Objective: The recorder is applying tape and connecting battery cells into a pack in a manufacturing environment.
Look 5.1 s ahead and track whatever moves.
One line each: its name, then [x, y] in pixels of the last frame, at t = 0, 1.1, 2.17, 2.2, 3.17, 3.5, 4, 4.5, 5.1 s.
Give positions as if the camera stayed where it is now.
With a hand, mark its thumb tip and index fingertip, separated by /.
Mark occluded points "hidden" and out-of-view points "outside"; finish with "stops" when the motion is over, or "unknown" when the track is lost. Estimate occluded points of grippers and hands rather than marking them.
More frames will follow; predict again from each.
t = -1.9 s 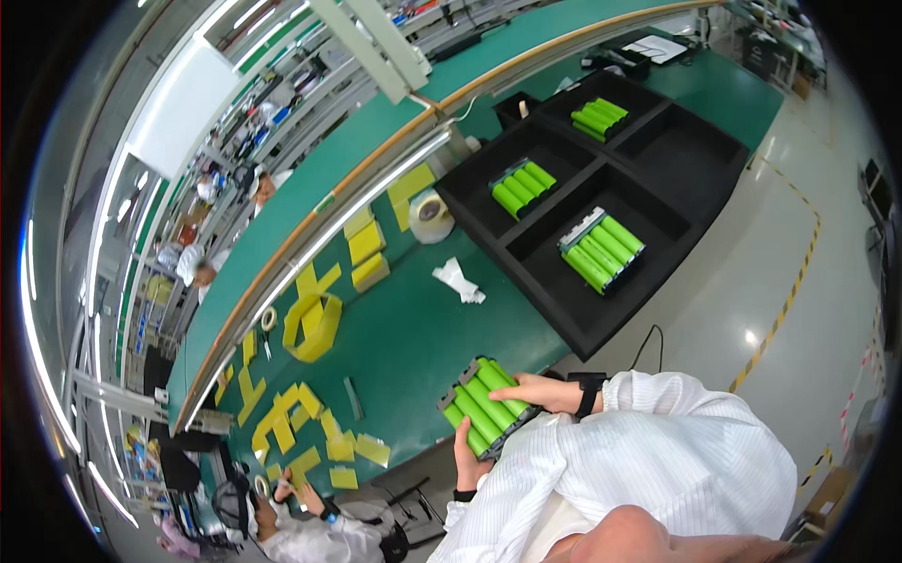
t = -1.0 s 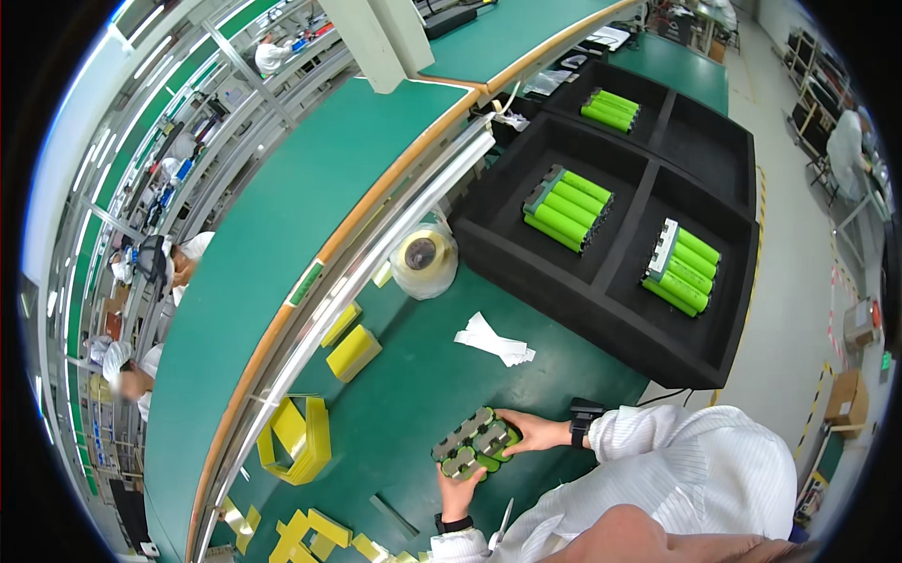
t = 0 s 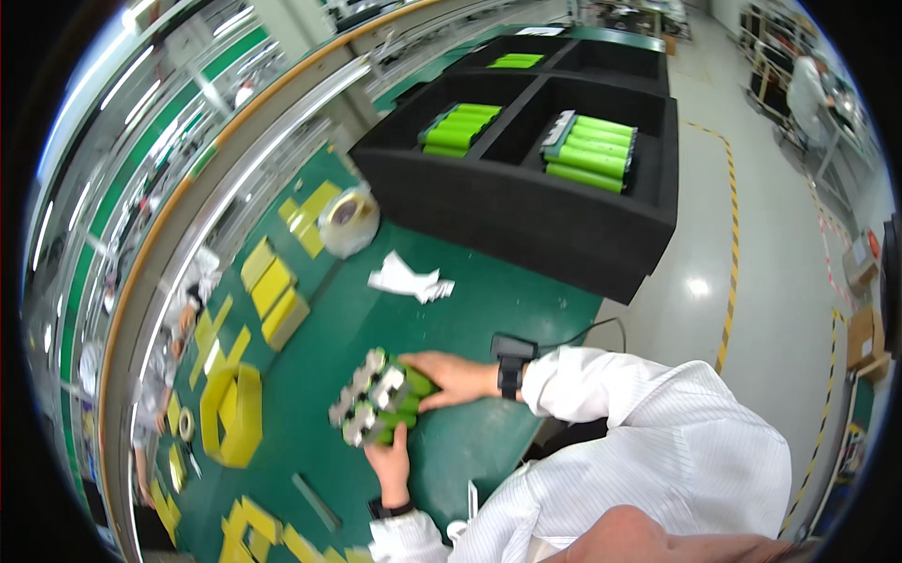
yellow insulation sheet with tape: [375, 559] [375, 559] [375, 559] [375, 559] [381, 558] [391, 562] [286, 508] stops
right hand: [423, 408]/[400, 358] [433, 386]/[410, 351] [455, 368]/[442, 347] [456, 367]/[443, 347] [444, 324]/[433, 322] [439, 335]/[427, 331] [435, 338]/[427, 336] [436, 338]/[425, 334] [435, 309]/[431, 306]

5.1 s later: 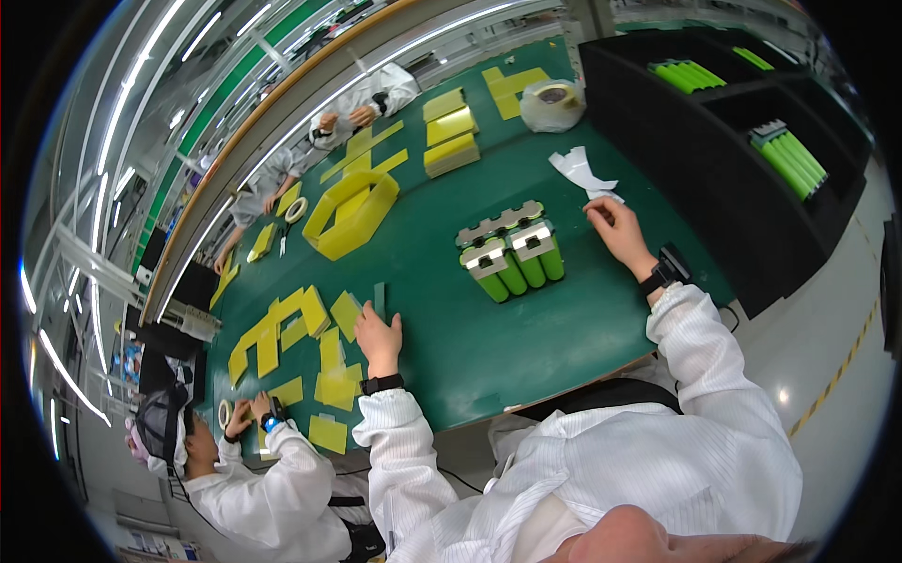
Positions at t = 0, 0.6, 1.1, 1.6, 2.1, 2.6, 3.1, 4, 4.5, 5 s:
dark green adhesive strip: hidden hidden [374, 299] [372, 293] [383, 282] [352, 295] [367, 305] [603, 285] [604, 223] [575, 139]
dark green adhesive strip: hidden hidden hidden hidden hidden [370, 298] [372, 303] [611, 298] [600, 247] [600, 247]
left hand: [393, 316]/[368, 303] [389, 314]/[373, 321] [381, 312]/[369, 320] [377, 311]/[364, 311] [385, 291]/[379, 294] [359, 309]/[349, 308] [373, 316]/[363, 319] [575, 303]/[568, 287] [498, 290]/[447, 246] [512, 293]/[490, 263]

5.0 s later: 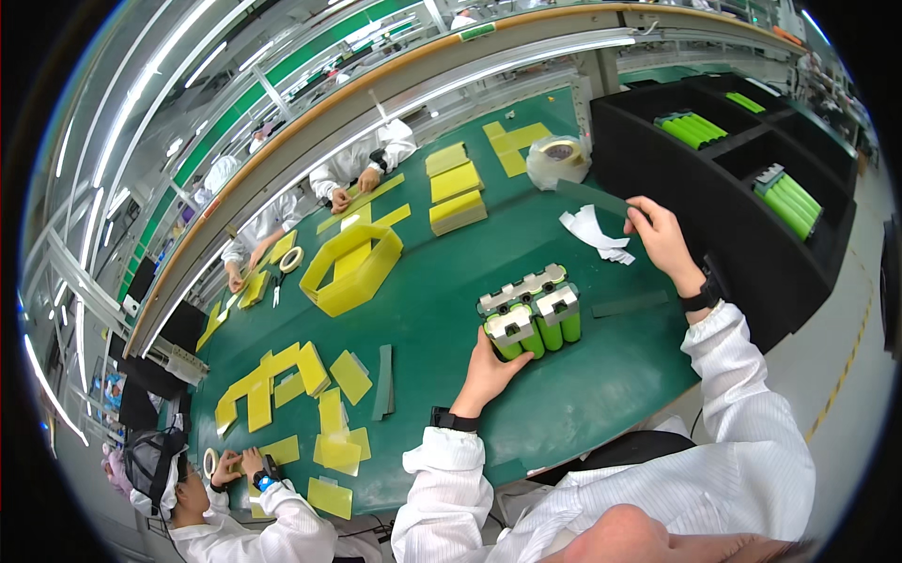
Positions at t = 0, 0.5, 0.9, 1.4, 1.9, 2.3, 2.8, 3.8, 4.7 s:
green battery cell pack: [530, 312] [511, 317] [507, 310] stops
dark green adhesive strip: [592, 197] [572, 225] [527, 359] [559, 358] [558, 354] [559, 351] [556, 350] [552, 348] [548, 341]
pile of white backing papers: [596, 235] [596, 235] [596, 235] [576, 225] [597, 236] [596, 234] [595, 236] [607, 245] [607, 245]
left hand: [527, 352]/[504, 323] [516, 370]/[473, 325] [502, 378]/[494, 372] [521, 375]/[516, 375] [524, 373]/[517, 373] [520, 370]/[515, 372] [521, 369]/[514, 370] [516, 367]/[511, 369] [507, 360]/[503, 363]
right hand: [631, 213]/[625, 210] [602, 244]/[595, 235] [569, 344]/[557, 336] [575, 243]/[580, 194] [602, 246]/[599, 198] [620, 257]/[618, 235] [593, 233]/[571, 215] [631, 226]/[626, 218] [629, 234]/[615, 230]

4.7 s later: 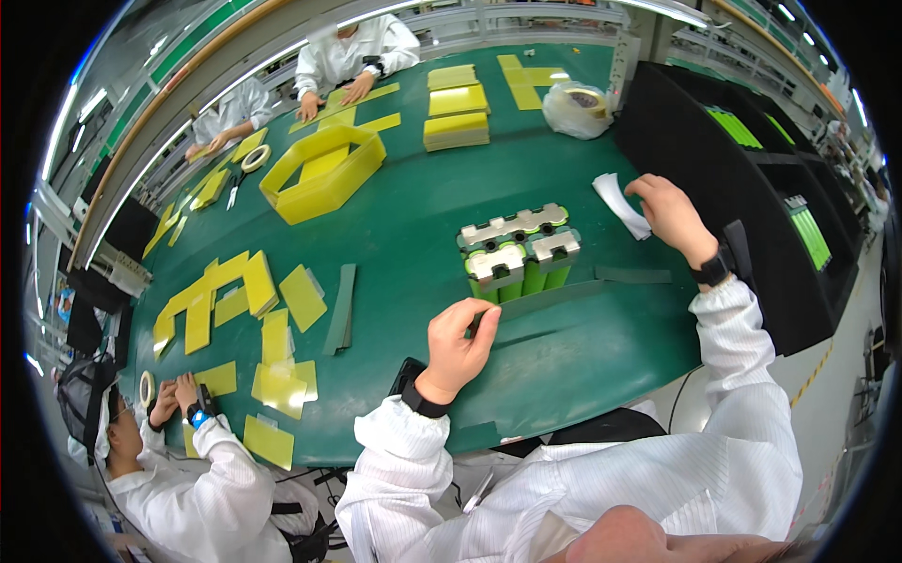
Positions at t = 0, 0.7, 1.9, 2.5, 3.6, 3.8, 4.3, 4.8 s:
dark green adhesive strip: [550, 297] [529, 293] [378, 287] [392, 278] [393, 280] [397, 280] [398, 281] [385, 282]
left hand: [498, 310]/[492, 313] [486, 308]/[468, 305] [401, 301]/[393, 296] [412, 287]/[405, 281] stops
right hand: [648, 204]/[636, 195] [594, 297]/[602, 284] [414, 297]/[396, 288] [426, 284]/[405, 274] stops

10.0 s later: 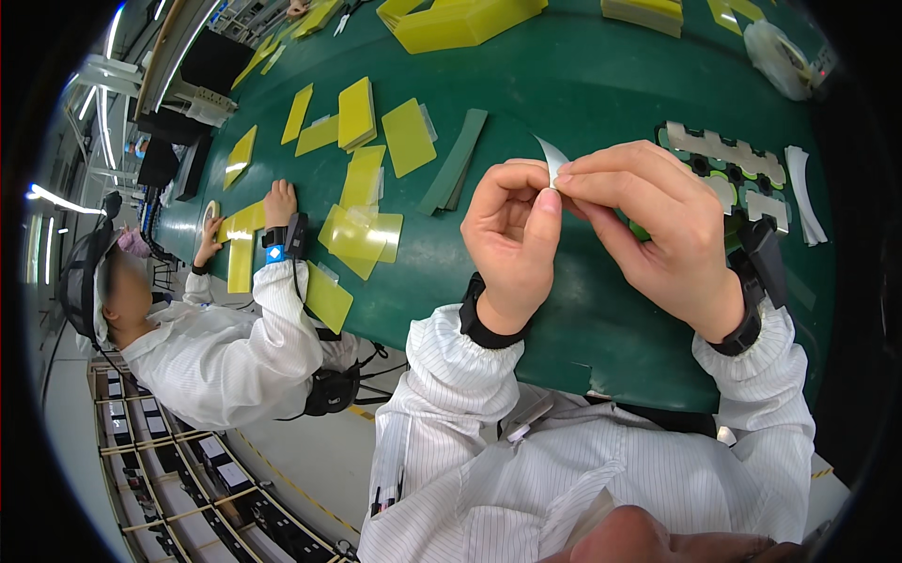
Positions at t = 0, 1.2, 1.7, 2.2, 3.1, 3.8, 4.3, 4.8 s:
dark green adhesive strip: [551, 158] [561, 156] [558, 156] [555, 161] [567, 159] [605, 227] [511, 110] [517, 119]
single white backing strip: hidden hidden hidden hidden hidden [703, 86] [851, 132] [833, 187]
left hand: [553, 192]/[548, 180] [552, 192]/[559, 175] [555, 189]/[563, 175] [574, 190]/[575, 180] [588, 193]/[592, 185] [607, 220]/[600, 218] [525, 209]/[521, 205] [524, 208]/[524, 203]

